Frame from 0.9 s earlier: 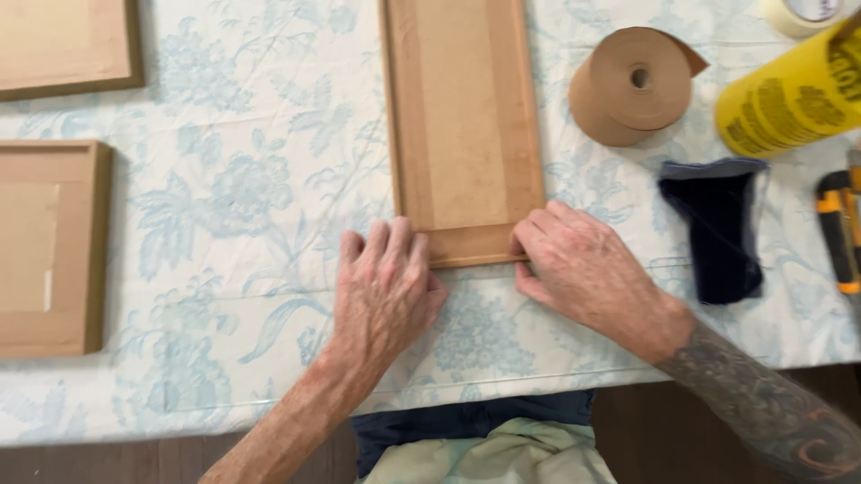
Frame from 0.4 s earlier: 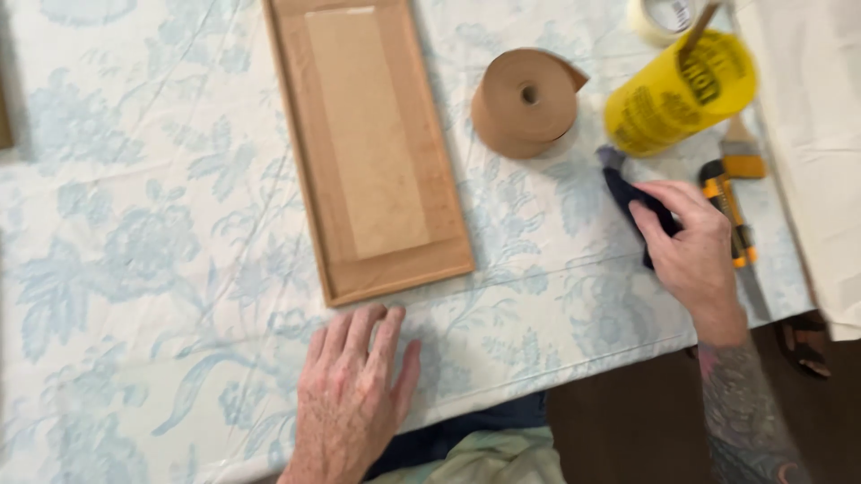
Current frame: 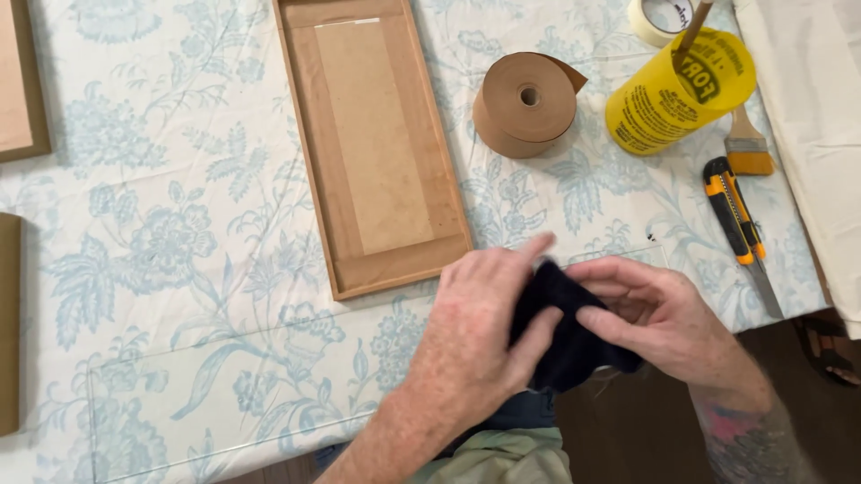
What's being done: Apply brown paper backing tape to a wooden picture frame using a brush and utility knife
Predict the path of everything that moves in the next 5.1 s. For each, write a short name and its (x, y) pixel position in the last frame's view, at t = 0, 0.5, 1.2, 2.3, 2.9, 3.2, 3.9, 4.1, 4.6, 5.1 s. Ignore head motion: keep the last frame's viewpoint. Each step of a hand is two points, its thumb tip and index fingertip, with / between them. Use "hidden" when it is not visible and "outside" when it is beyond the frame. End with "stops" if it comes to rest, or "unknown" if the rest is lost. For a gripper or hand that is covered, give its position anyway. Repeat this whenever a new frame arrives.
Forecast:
dark navy cloth: (568, 329) (583, 350) (376, 233) (286, 265) (307, 231) (326, 222) (436, 208) (438, 212) (455, 165) (475, 199)
left hand: (553, 316)/(548, 237) (578, 368)/(570, 305) (438, 342)/(378, 297) (434, 343)/(367, 298) (438, 345)/(363, 299) (433, 342)/(363, 299) (438, 341)/(371, 300) (433, 341)/(372, 300) (429, 336)/(372, 299) (431, 334)/(375, 301)
right hand: (584, 319)/(561, 278) (581, 313)/(579, 289) (399, 278)/(364, 281) (307, 301)/(292, 303) (328, 288)/(306, 303) (350, 274)/(320, 283) (458, 271)/(457, 279) (485, 269)/(455, 272) (479, 223)/(444, 219) (495, 262)/(460, 258)

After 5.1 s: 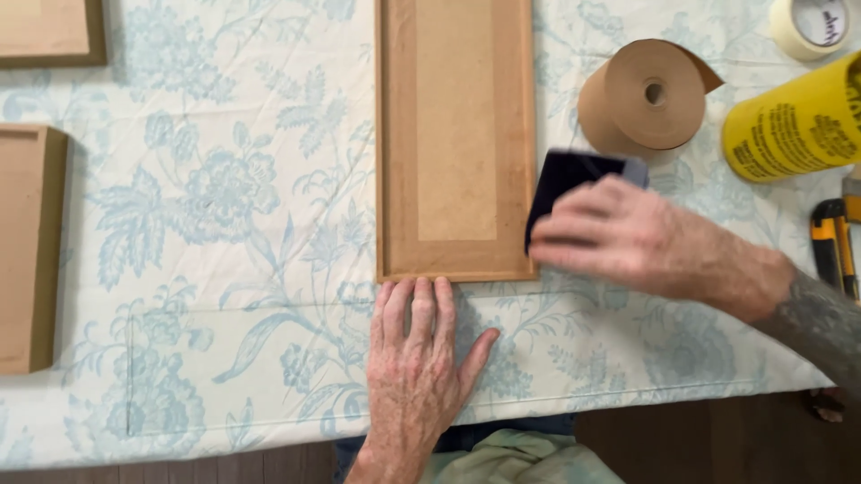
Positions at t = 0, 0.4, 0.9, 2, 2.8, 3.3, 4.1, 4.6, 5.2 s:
dark navy cloth: (572, 188) (557, 202) (535, 207) (538, 213) (444, 215) (453, 219) (404, 169) (443, 265) (446, 296)
left hand: (497, 328)/(442, 282) (492, 322)/(442, 283) (494, 322)/(443, 282) (495, 326)/(441, 281) (502, 334)/(437, 281) (507, 337)/(438, 277) (510, 343)/(439, 277) (407, 347)/(402, 318) (404, 164)/(374, 98)
right hand: (574, 260)/(539, 250) (544, 253)/(528, 259) (547, 262)/(509, 262) (518, 247)/(502, 255) (435, 267)/(408, 262) (441, 264)/(423, 263) (404, 205)/(378, 197) (449, 277)/(409, 246) (448, 276)/(416, 285)

